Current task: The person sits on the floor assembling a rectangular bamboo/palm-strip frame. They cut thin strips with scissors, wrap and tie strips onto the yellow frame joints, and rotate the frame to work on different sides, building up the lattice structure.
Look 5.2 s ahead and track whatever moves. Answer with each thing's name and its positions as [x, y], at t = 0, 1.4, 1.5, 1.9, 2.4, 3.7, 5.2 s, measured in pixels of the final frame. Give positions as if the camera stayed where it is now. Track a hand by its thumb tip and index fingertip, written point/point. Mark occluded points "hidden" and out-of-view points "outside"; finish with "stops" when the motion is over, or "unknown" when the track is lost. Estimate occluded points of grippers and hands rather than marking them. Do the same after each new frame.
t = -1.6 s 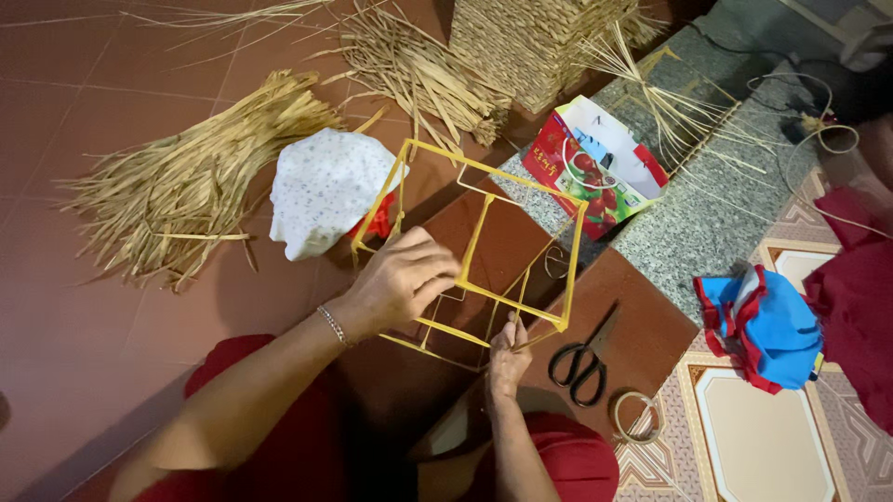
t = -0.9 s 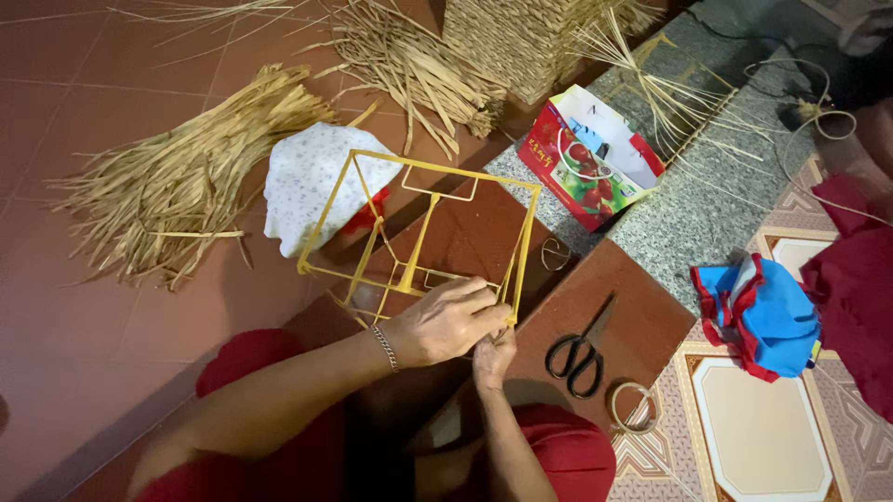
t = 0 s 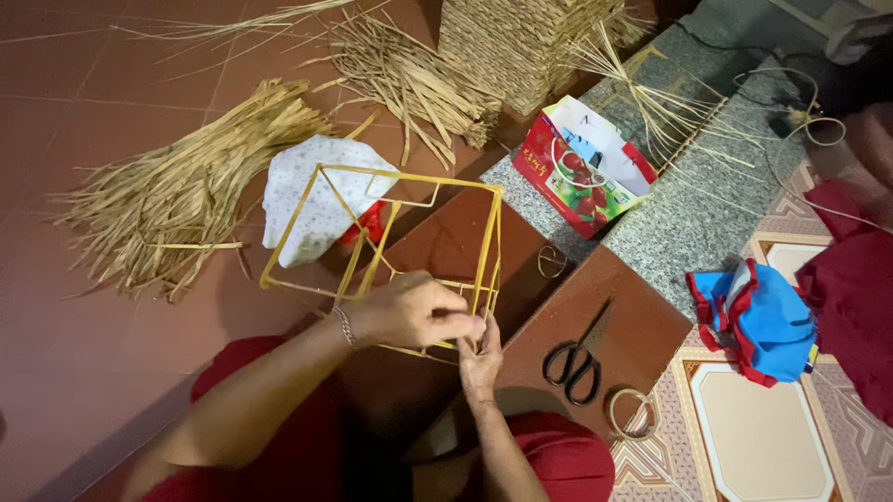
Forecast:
yellow rectangular basket frame: [388, 258] [422, 248] [422, 246] [424, 254] [469, 254] [444, 274] [385, 276]
left hand: [471, 326]/[457, 328] [416, 254]/[414, 259] [418, 256]/[408, 259] [416, 214]/[425, 223] [383, 226]/[379, 203] [423, 260]/[422, 263] [413, 256]/[413, 260]
right hand: [460, 330]/[486, 308] [465, 329]/[475, 314] [466, 329]/[476, 316] [457, 336]/[470, 324] [454, 328]/[472, 323] [436, 351]/[450, 334] [504, 308]/[506, 303]

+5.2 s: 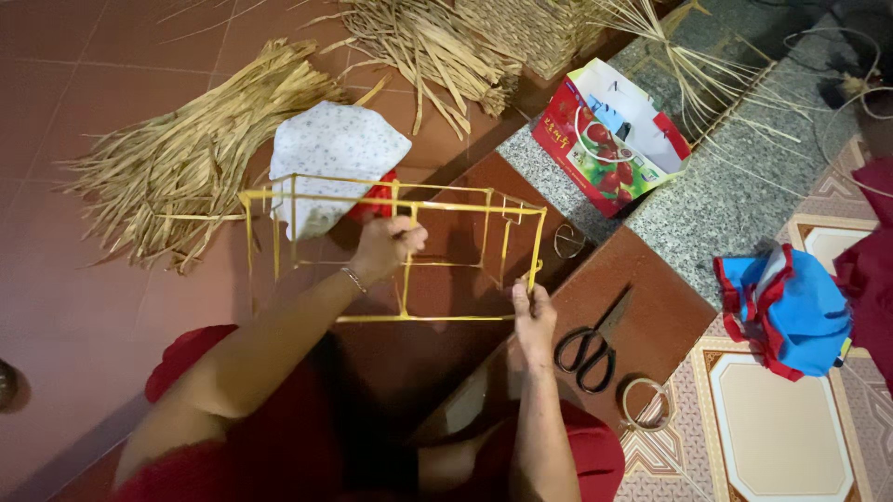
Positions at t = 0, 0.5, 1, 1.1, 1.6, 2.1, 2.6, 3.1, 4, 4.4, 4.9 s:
yellow rectangular basket frame: [395, 251] [405, 240] [384, 230] [384, 230] [424, 240] [445, 243] [441, 237] [442, 219] [514, 231] [500, 231] [468, 244]
left hand: [424, 231]/[423, 235] [412, 220]/[405, 224] [413, 218]/[405, 228] [413, 217]/[407, 227] [424, 219]/[427, 220] [434, 276]/[421, 287] [506, 274]/[508, 265] [461, 216]/[471, 217] [434, 223]/[447, 222] [425, 217]/[403, 220] [464, 218]/[466, 206]
right hand: [517, 286]/[519, 281] [547, 285]/[537, 282] [576, 294]/[586, 289] [544, 285]/[545, 286] [559, 294]/[536, 302] [573, 310]/[547, 317] [501, 315]/[494, 312] [555, 287]/[560, 279] [607, 310]/[578, 318] [586, 309]/[558, 317] [540, 315]/[519, 326]

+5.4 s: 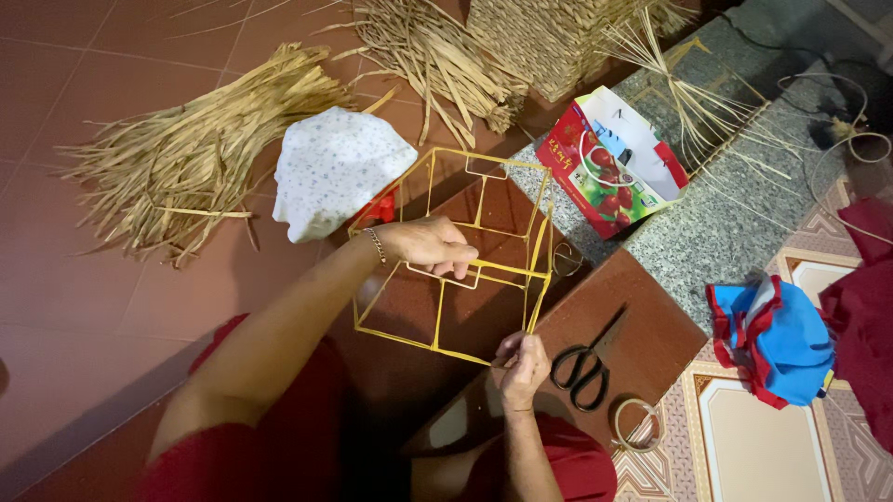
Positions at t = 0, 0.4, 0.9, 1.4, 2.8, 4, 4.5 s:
yellow rectangular basket frame: [453, 254] [460, 255] [468, 255] [475, 259] [480, 248] [461, 217] [422, 217]
left hand: [472, 255]/[457, 273] [480, 258]/[478, 257] [453, 226]/[449, 227] [462, 231]/[474, 194] [455, 313]/[452, 314] [463, 313]/[456, 307] [494, 288]/[491, 284]
right hand: [531, 339]/[509, 346] [534, 335]/[521, 338] [545, 333]/[528, 338] [555, 331]/[540, 338] [561, 330]/[544, 325] [499, 326]/[519, 297] [443, 337]/[466, 309]

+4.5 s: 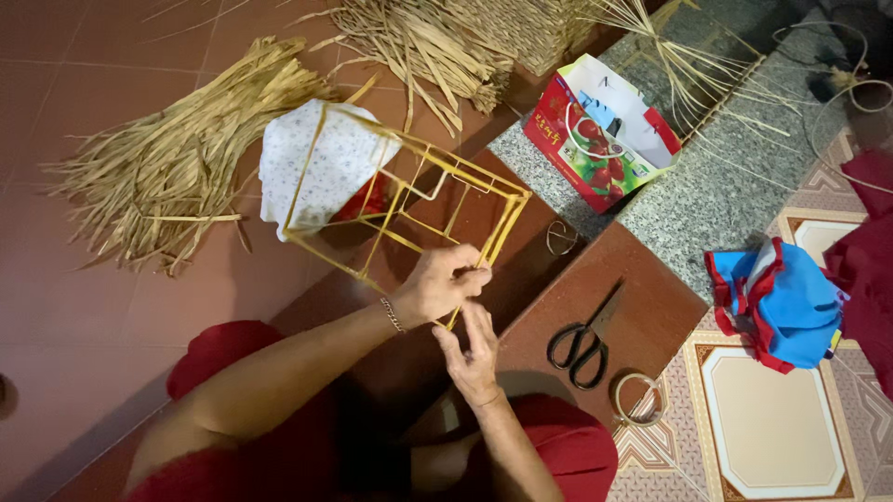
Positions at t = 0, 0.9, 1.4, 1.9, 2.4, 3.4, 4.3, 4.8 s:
yellow rectangular basket frame: [407, 206] [445, 189] [455, 202] [452, 209] [425, 223] [434, 224] [392, 234] [392, 243]
left hand: [485, 273]/[483, 269] [297, 141]/[311, 146] [307, 158]/[314, 132] [354, 204]/[339, 158] [420, 227]/[421, 233] [420, 270]/[414, 267] [407, 187]/[404, 189] [402, 202]/[396, 196]
right hand: [439, 326]/[459, 297] [558, 284]/[558, 272] [594, 299]/[574, 300] [578, 299]/[559, 302] [544, 303]/[527, 307] [552, 309]/[535, 311] [516, 314]/[500, 320] [518, 320]/[500, 326]

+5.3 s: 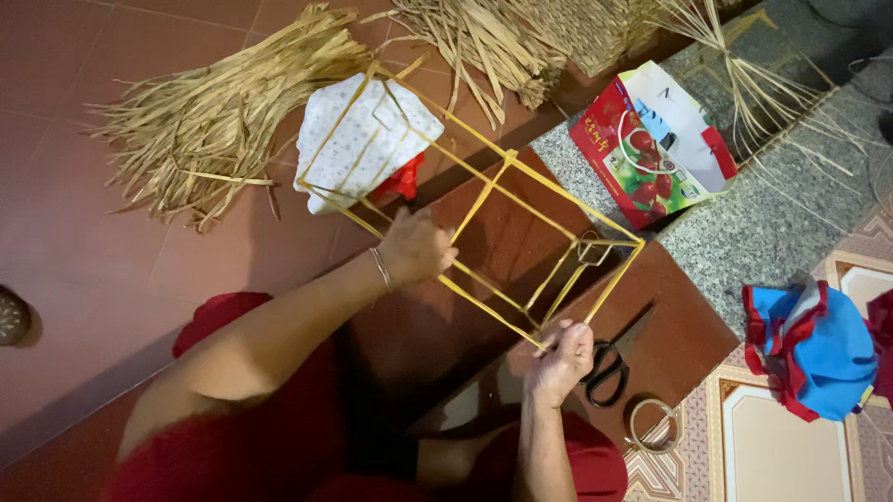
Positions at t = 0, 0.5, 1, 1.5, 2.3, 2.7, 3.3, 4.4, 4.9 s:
yellow rectangular basket frame: [472, 202] [474, 200] [468, 211] [422, 225] [429, 205] [429, 203] [448, 210] [464, 185] [481, 192]
left hand: [457, 253]/[445, 242] [471, 251]/[453, 239] [469, 268]/[462, 260] [446, 221]/[448, 224] [441, 167]/[416, 168] [459, 147]/[441, 146] [448, 144]/[438, 85] [478, 174]/[482, 186] [464, 240]/[473, 232]
right hand: [582, 326]/[561, 328] [586, 324]/[566, 325] [583, 313]/[566, 304] [575, 303]/[550, 282] [536, 304]/[543, 287] [547, 317]/[528, 324] [553, 323]/[535, 331] [577, 321]/[553, 329] [592, 325]/[565, 330]

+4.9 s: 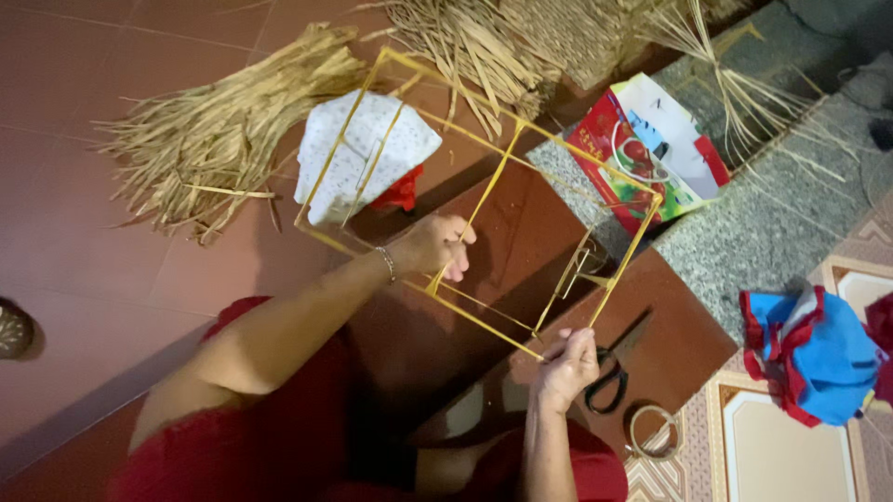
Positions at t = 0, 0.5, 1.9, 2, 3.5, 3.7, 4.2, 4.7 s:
yellow rectangular basket frame: [479, 202] [520, 195] [476, 204] [464, 206] [437, 258] [432, 253] [427, 248] [459, 212]
left hand: [463, 250]/[471, 242] [465, 267]/[452, 247] [500, 245]/[504, 236] [492, 243]/[497, 236] [497, 271]/[478, 272] [490, 230]/[471, 239] [501, 202]/[490, 196] [495, 326]/[486, 321]
right hand: [591, 333]/[565, 338] [603, 336]/[575, 340] [592, 328]/[575, 329] [587, 325]/[570, 325] [580, 313]/[539, 304] [549, 319]/[530, 304] [545, 329]/[526, 332] [570, 327]/[548, 333]

